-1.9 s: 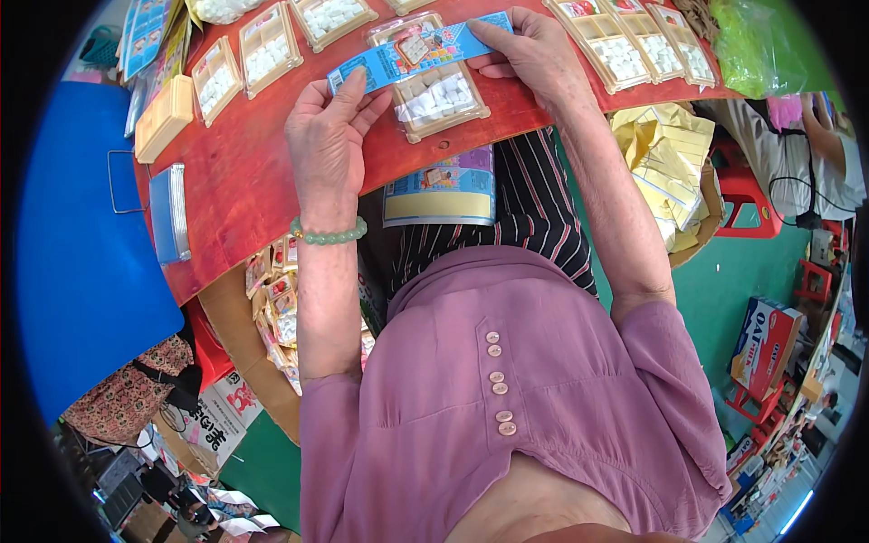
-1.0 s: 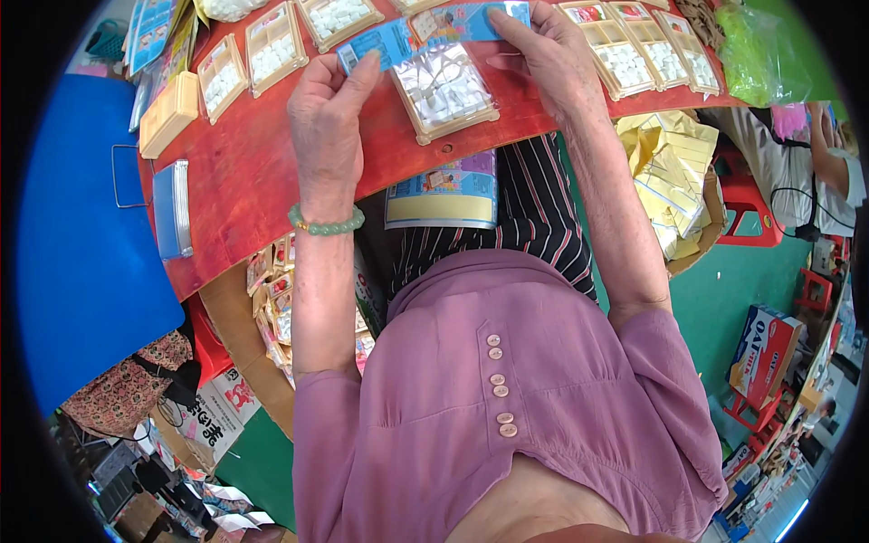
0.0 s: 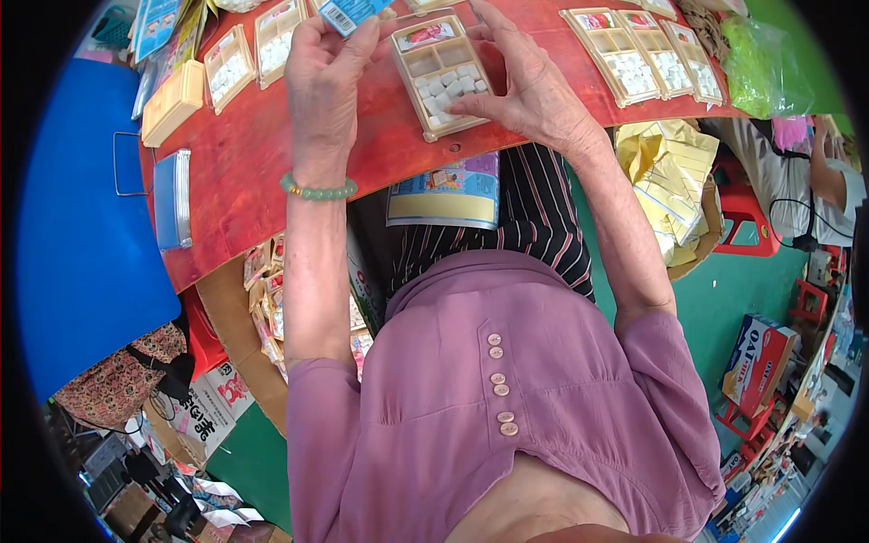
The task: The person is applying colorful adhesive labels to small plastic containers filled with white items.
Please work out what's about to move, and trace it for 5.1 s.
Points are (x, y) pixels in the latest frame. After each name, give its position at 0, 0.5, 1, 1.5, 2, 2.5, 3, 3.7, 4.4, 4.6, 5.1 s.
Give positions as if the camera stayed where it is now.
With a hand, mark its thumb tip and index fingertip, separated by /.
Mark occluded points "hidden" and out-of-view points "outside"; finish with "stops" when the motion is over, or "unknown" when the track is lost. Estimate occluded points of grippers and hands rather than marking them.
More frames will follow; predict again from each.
beige plastic container of white candies: (444, 73) (446, 73) (447, 75) (449, 77) (453, 82) (451, 77) (453, 76) (442, 93) (445, 76) stops
blue adhesive label strip: (358, 8) (394, 9) (411, 12) (422, 21) (435, 30) (461, 8) (456, 3) (451, 2) (446, 1) stops
left hand: (363, 23)/(355, 12) (403, 23)/(384, 13) (423, 27)/(406, 18) (452, 54)/(418, 21) (469, 74)/(435, 22) (460, 87)/(417, 34) (458, 86)/(417, 26) (458, 77)/(425, 29) (452, 81)/(419, 26) (448, 72)/(416, 24) (413, 39)/(393, 29)
right hand: (460, 101)/outside (461, 97)/(482, 2) (463, 100)/(489, 4) (465, 107)/(493, 8) (475, 73)/outside (504, 42)/(513, 21) (475, 2)/(473, 0) (442, 14)/(442, 27) (469, 13)/(465, 14) (479, 11)/(471, 15) (499, 8)/(492, 19)

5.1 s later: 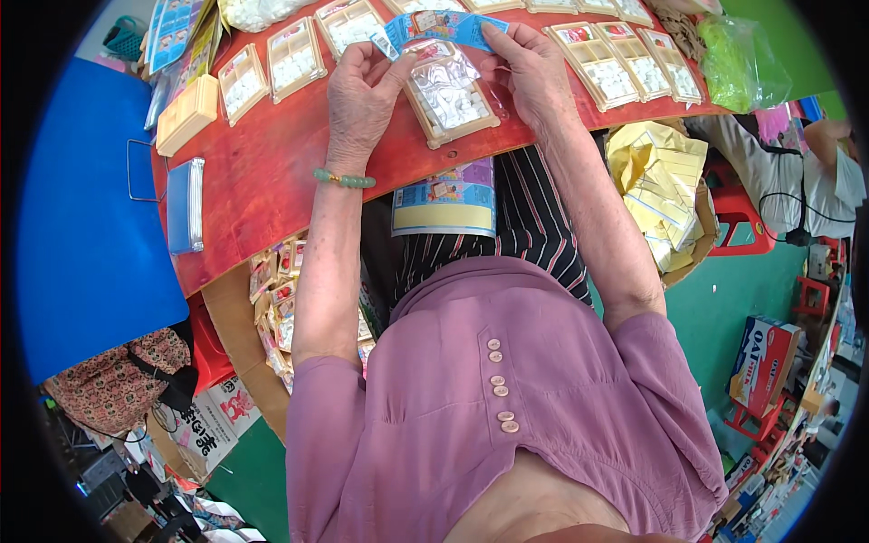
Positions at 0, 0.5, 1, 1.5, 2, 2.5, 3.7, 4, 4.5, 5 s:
blue adhesive label strip: (437, 24) (434, 28) (429, 34) (435, 58) (434, 66) (433, 72) (434, 75) (435, 74) stops
left hand: (412, 59)/(394, 50) (398, 62)/(390, 53) (393, 63)/(384, 57) (382, 72)/(370, 81) (383, 76)/(370, 91) (386, 80)/(369, 97) (392, 86)/(372, 101) (409, 81)/(371, 103) (407, 81)/(375, 100) (416, 80)/(381, 91)
right hand: (487, 28)/(481, 39) (484, 30)/(475, 36) (482, 35)/(474, 44) (487, 43)/(490, 52) (478, 50)/(486, 58) (480, 55)/(487, 60) (469, 66)/(486, 65) (470, 66)/(485, 65) (473, 66)/(489, 63) (486, 67)/(511, 52)

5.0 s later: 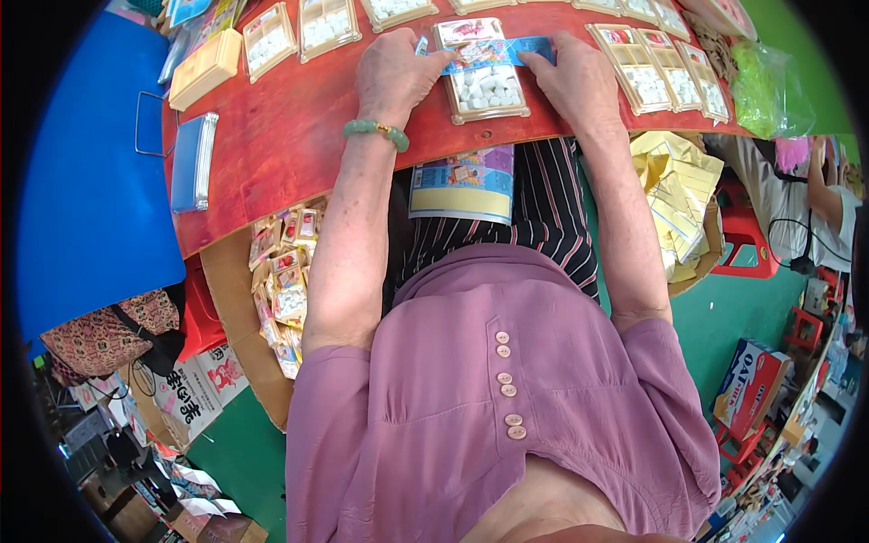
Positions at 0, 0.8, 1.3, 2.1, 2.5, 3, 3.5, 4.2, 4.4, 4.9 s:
beige plastic container of white candies: (479, 69) (472, 67) (476, 65) (484, 80) (484, 84) (486, 78) (487, 73) (454, 108) (459, 117) (477, 117)
blue adhesive label strip: (479, 53) (470, 59) (473, 58) (475, 77) (474, 81) (474, 74) (476, 68) (440, 104) (445, 114) (463, 130)
left hand: (452, 57)/(414, 63) (452, 59)/(411, 65) (453, 57)/(411, 62) (460, 85)/(430, 92) (450, 87)/(429, 95) (449, 76)/(437, 89) (461, 65)/(450, 65) (414, 107)/(398, 106) (417, 118)/(402, 115) (443, 134)/(416, 144)
right hand: (526, 54)/(551, 43) (453, 122)/(480, 51) (450, 130)/(478, 51) (469, 166)/(486, 70) (487, 160)/(487, 80) (488, 137)/(489, 75) (497, 114)/(491, 71) (461, 168)/(454, 110) (486, 182)/(478, 119) (507, 134)/(497, 125)

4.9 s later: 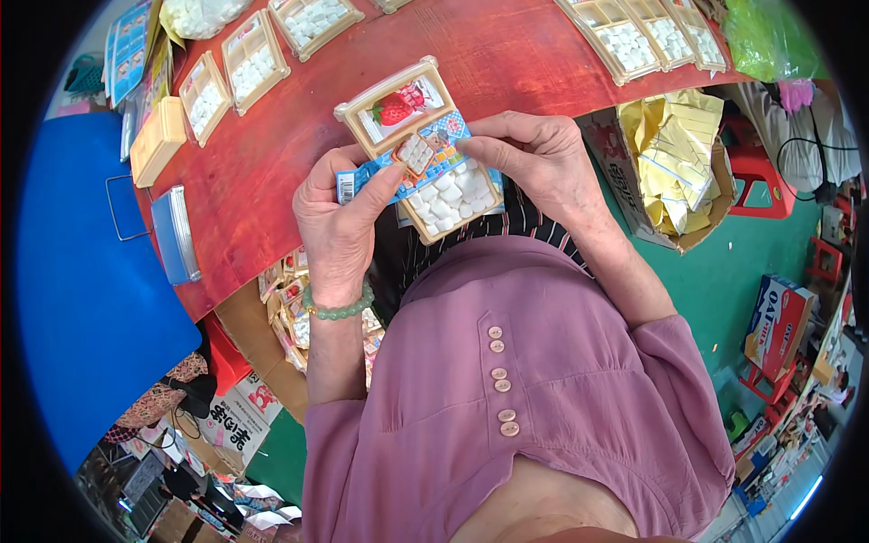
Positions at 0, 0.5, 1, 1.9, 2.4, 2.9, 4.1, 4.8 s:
beige plastic container of white candies: (420, 152) (438, 179) (474, 201) (514, 332) (519, 319) (516, 329) (342, 274) hidden
blue adhesive label strip: (417, 155) (437, 185) (454, 237) (479, 311) (481, 303) (496, 304) (347, 282) hidden
left hand: (395, 167)/(369, 186) (415, 197)/(380, 213) (429, 242)/(393, 229) (479, 323)/(468, 291) (493, 312)/(477, 283) (506, 322)/(527, 225) (346, 300)/(341, 289) (342, 291)/(337, 273)
right hand: (467, 146)/(455, 135) (466, 177)/(441, 156) (500, 217)/(467, 182) (520, 316)/(508, 301) (507, 299)/(506, 287) (508, 307)/(493, 280) (433, 284)/(412, 233) (599, 61)/(621, 44)

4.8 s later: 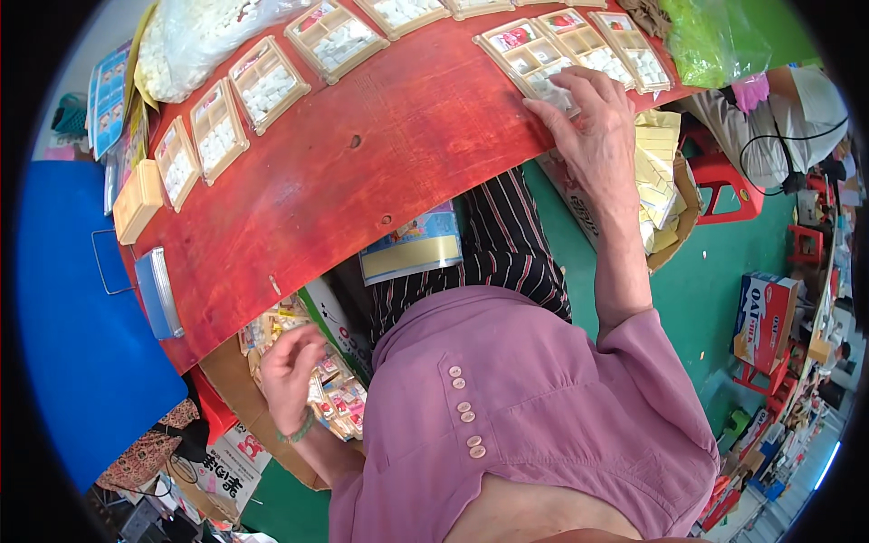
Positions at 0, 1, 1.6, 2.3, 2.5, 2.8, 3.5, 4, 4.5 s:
beige plastic container of white candies: (532, 65) (406, 143) (416, 176) stops
blue adhesive label strip: (410, 231) (410, 226) (417, 241) (413, 249) (411, 246) (411, 245) (419, 252) stops
left hand: (313, 347)/(308, 329) (387, 239)/(365, 218) (388, 265)/(387, 260) (402, 275)/(406, 277) (398, 271)/(404, 274) (396, 266)/(405, 272) (410, 279)/(412, 282) (412, 282)/(414, 285) (407, 275)/(408, 287)
right hand: (533, 107)/(555, 85) (406, 172)/(423, 122) (439, 233)/(444, 219) (424, 267)/(416, 258) (420, 268)/(413, 258) (418, 269)/(412, 258) (422, 274)/(417, 270) stops

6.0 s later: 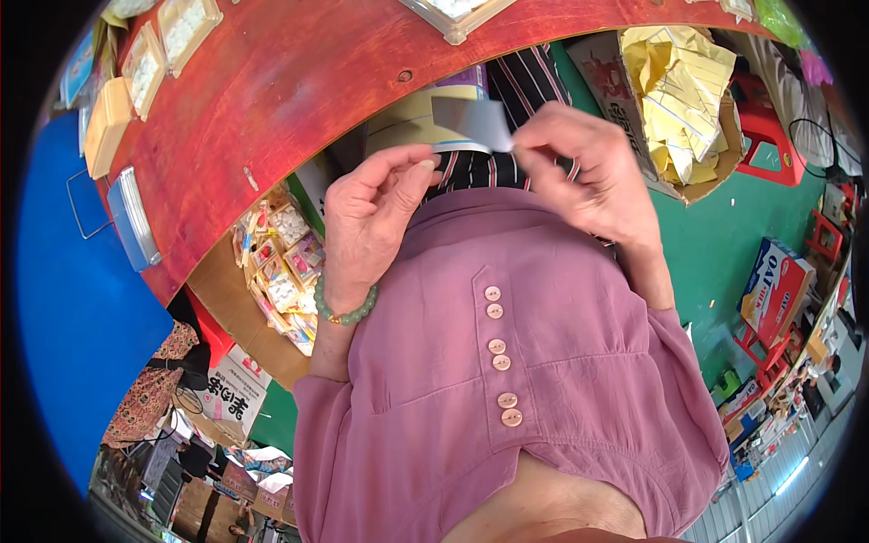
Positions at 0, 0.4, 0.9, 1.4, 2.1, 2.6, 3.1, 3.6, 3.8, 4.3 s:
blue adhesive label strip: (472, 122) (438, 146) (435, 172) (440, 129) outside outside outside outside outside outside
left hand: (417, 166)/(423, 153) (388, 177)/(407, 173) (347, 200)/(375, 191) (339, 181)/(342, 163) outside/(341, 0) outside outside/(352, 1) outside outside outside/(354, 3)
right hand: (536, 154)/(532, 145) (435, 209)/(427, 197) (517, 122)/(503, 94) (564, 97)/(563, 98) outside outside outside outside outside outside

